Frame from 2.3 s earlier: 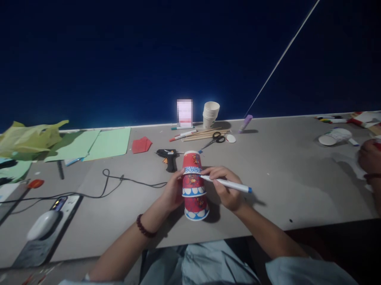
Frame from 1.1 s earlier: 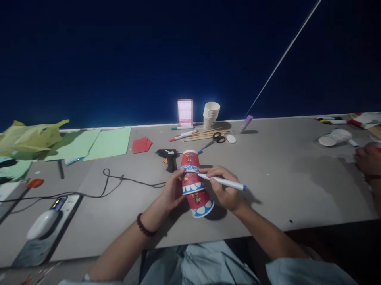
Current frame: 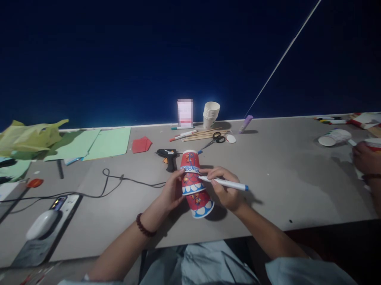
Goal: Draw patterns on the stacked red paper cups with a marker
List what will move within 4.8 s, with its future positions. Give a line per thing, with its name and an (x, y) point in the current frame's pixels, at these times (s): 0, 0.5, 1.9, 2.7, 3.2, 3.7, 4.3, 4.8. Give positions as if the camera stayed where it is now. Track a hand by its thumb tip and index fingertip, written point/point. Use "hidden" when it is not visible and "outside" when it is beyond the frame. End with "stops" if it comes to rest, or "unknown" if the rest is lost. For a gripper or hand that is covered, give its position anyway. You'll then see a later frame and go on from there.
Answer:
right hand: (211, 179)/(208, 181) (211, 177)/(209, 180) (217, 174)/(214, 176) (214, 175)/(210, 178) stops

